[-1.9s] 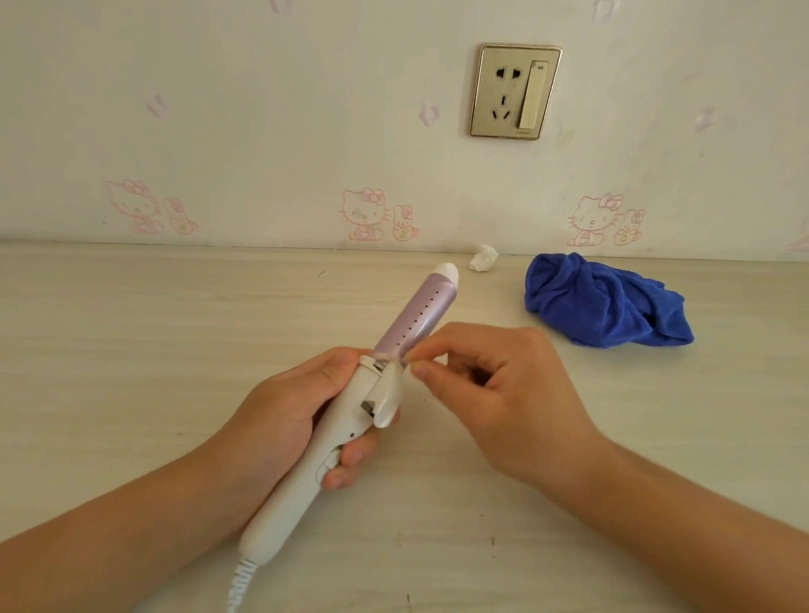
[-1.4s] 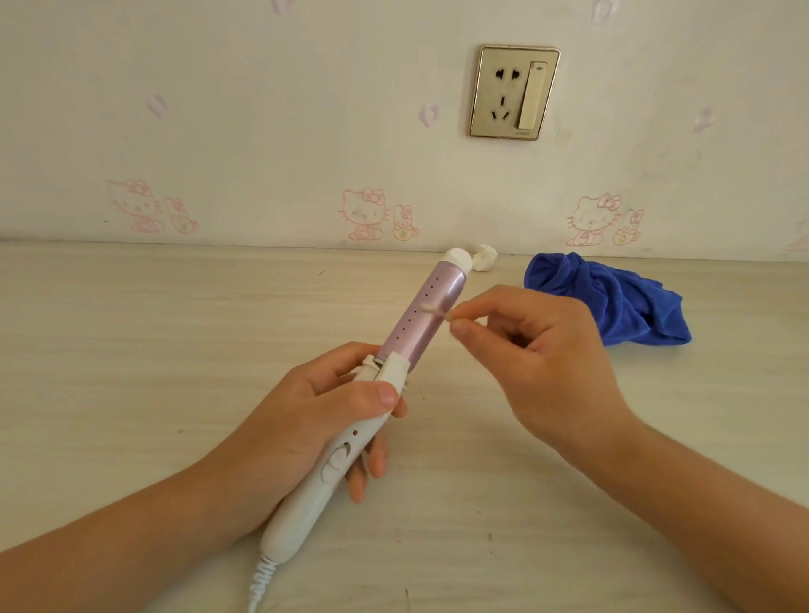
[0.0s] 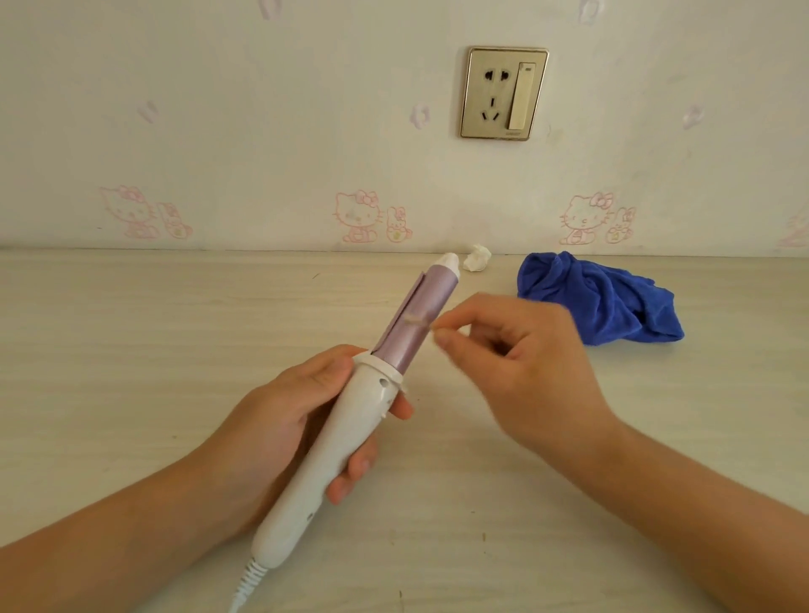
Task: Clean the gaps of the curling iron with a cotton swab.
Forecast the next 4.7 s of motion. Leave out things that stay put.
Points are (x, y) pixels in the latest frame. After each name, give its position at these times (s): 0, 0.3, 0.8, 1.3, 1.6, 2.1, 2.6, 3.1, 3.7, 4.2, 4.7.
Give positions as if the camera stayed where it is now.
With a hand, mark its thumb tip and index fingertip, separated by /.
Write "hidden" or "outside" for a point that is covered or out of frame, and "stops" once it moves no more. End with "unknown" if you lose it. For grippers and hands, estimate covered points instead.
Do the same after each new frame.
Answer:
white and purple curling iron with cord: (362, 402) (353, 394) (347, 391) (341, 387) (352, 389) (352, 383) (369, 379) (368, 383) (372, 380) (382, 380) (384, 384)
cotton swab: (430, 325) (449, 303) (447, 301) (445, 298) (444, 296) (400, 351) (443, 297) (436, 316) (458, 292) (430, 342) (444, 321)
right hand: (439, 334)/(438, 346) (457, 312)/(455, 325) unknown

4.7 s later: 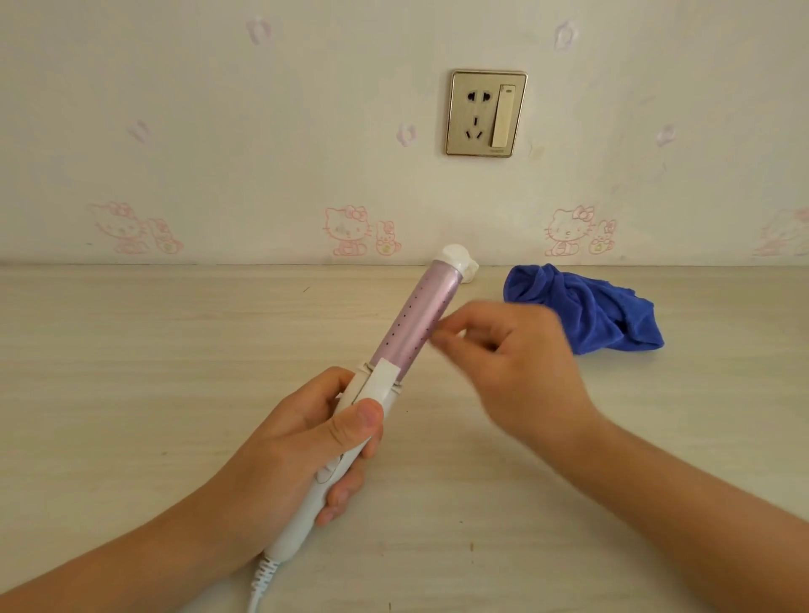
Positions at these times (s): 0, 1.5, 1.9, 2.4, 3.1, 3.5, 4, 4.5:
cotton swab: (431, 334) (435, 336) (451, 316) (442, 329) (456, 311) (459, 310) (400, 384) (415, 359)
left hand: (380, 416)/(381, 423) (383, 417)/(382, 424) (383, 417)/(383, 426) (380, 413)/(382, 427) (375, 407)/(377, 427) (370, 407)/(372, 424) (366, 405)/(376, 419) (361, 399)/(372, 417)
right hand: (438, 332)/(439, 346) (441, 334)/(441, 346) (455, 317)/(455, 331) (447, 333)/(450, 348) (463, 314)/(462, 330) (465, 315)/(468, 331) (412, 380)/(415, 393) (427, 362)/(427, 375)

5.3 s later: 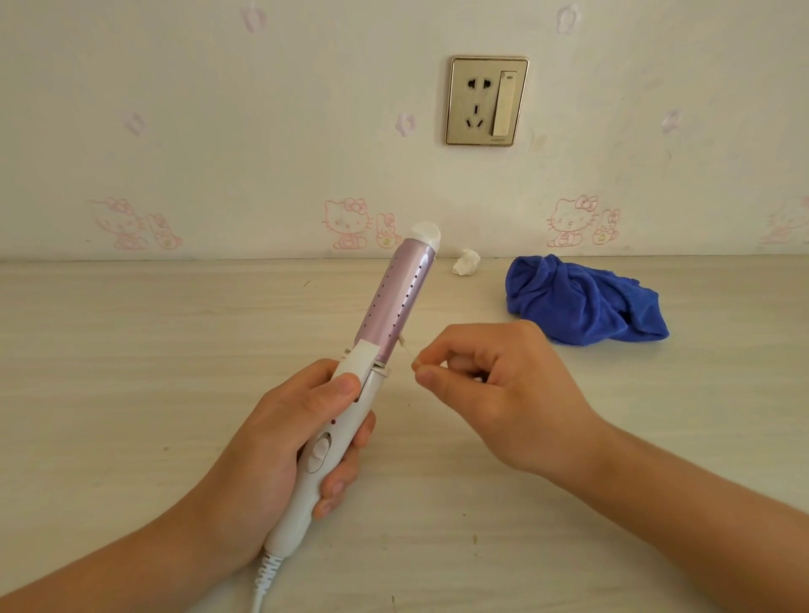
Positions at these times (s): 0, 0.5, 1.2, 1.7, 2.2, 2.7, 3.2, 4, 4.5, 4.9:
white and purple curling iron with cord: (355, 384) (327, 374) (309, 365) (315, 366) (359, 393) (373, 407) (363, 404) stops
cotton swab: (415, 363) (426, 330) (418, 332) (415, 335) (437, 310) (461, 303) (422, 359) (426, 351) (451, 316) (452, 313)
left hand: (351, 387)/(374, 402) (302, 340)/(367, 379) (294, 325)/(348, 381) (292, 317)/(358, 373) (340, 377)/(391, 417) (369, 393)/(391, 421) (359, 382)/(393, 420) (329, 360)/(371, 418) (326, 361)/(368, 420) (335, 360)/(397, 429)
right hand: (426, 364)/(427, 378) (445, 331)/(447, 349) (437, 340)/(440, 358) (434, 340)/(436, 357) (449, 324)/(449, 340) (462, 311)/(463, 329) (426, 359)/(430, 379) (426, 355)/(435, 375) (458, 318)/(464, 336) (459, 315)/(465, 335)

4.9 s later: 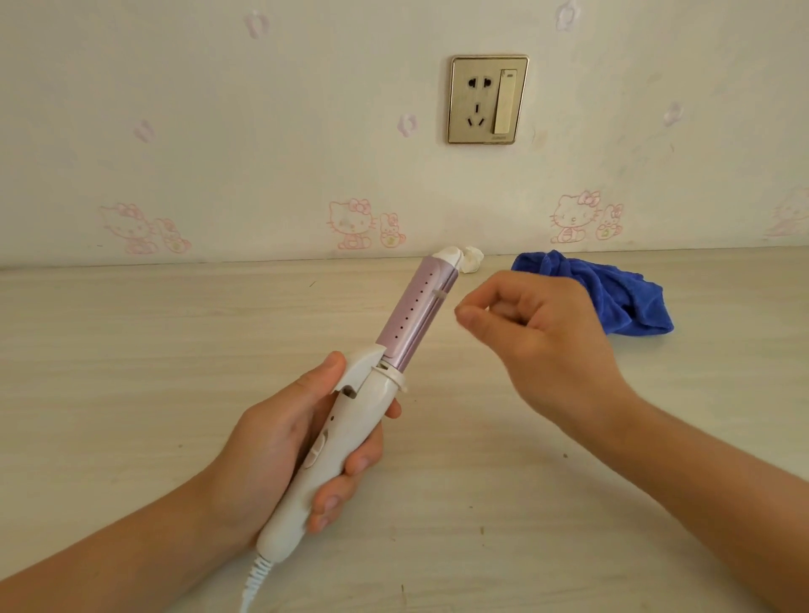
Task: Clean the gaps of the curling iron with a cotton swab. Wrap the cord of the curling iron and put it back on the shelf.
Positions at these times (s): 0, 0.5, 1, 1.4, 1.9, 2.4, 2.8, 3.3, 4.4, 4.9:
white and purple curling iron with cord: (365, 398) (361, 398) (369, 430) (384, 488) (419, 449) (413, 418) (366, 499) (323, 542) (295, 379) (282, 467)
cotton swab: (455, 307) (442, 327) (527, 384) (691, 533) stops
left hand: (343, 357)/(404, 423) (339, 357)/(399, 418) (364, 450)/(364, 464) (409, 555)/(394, 475) (461, 533)/(436, 412) (428, 469)/(450, 378) outside/(359, 539) outside/(306, 517) (228, 446)/(308, 391) (152, 571)/(275, 490)
right hand: (463, 311)/(469, 331) (447, 328)/(452, 344) (501, 372)/(494, 376) (615, 460)/(568, 424) (519, 584)/(490, 453) outside (593, 479)/(653, 535) (569, 368)/(582, 420) (388, 603)/outside (482, 416)/(494, 488)

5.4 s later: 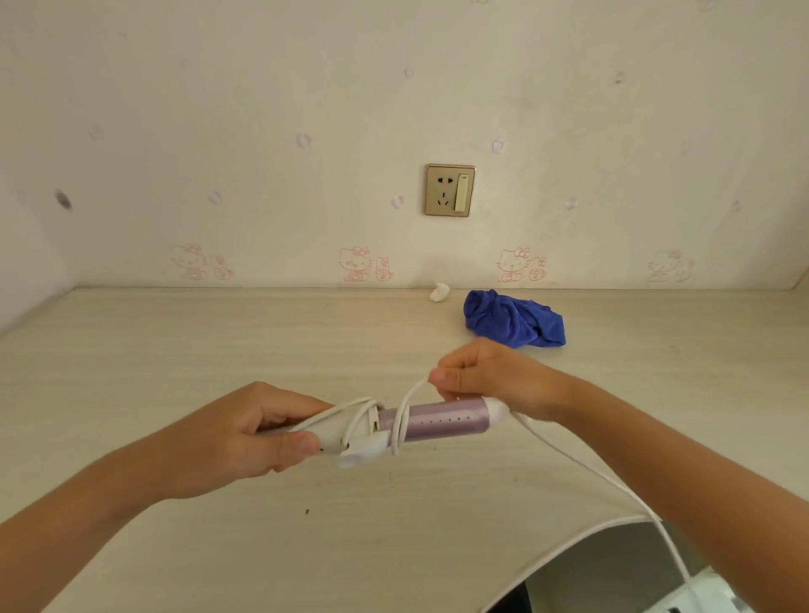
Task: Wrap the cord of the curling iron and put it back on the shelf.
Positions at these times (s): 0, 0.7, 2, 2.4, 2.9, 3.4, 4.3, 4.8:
white and purple curling iron with cord: (350, 430) (349, 336) (405, 432) (456, 360) (545, 414) (543, 427) (544, 413) outside
left hand: (322, 435)/(350, 428) (312, 360)/(324, 380) (366, 438)/(389, 460) (443, 397)/(450, 394) (387, 471)/(367, 421) (420, 494)/(382, 426) (427, 504)/(377, 444) (611, 335)/(521, 336)
right hand: (425, 375)/(460, 398) (422, 389)/(454, 429) (456, 377)/(459, 390) (419, 369)/(433, 349) (528, 436)/(524, 401) (523, 437)/(523, 408) (534, 435)/(526, 400) (799, 416)/(778, 363)

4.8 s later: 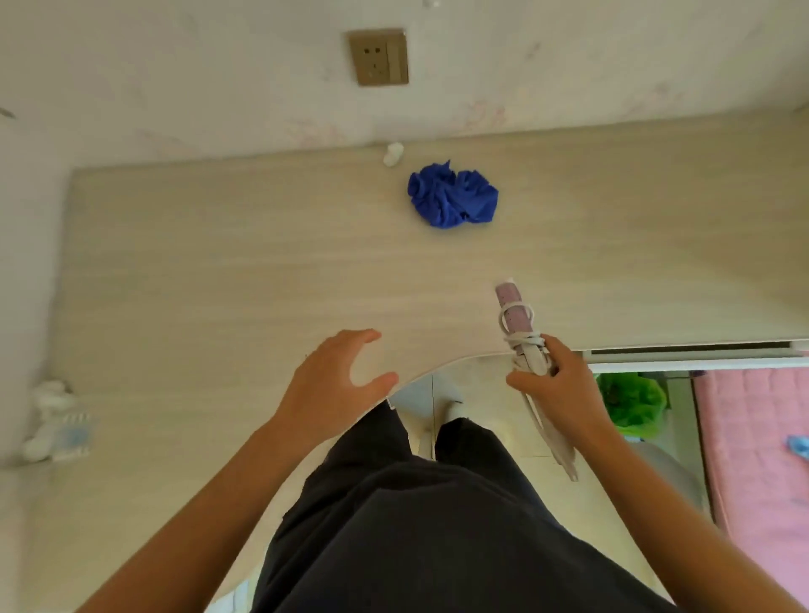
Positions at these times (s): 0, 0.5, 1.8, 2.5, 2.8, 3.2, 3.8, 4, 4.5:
white and purple curling iron with cord: (535, 367) (701, 457) outside outside outside outside hidden hidden hidden
left hand: (396, 372)/(379, 332) (510, 381)/(504, 342) outside outside outside unknown
right hand: (507, 376)/(517, 348) (658, 455)/(679, 413) outside outside outside outside unknown

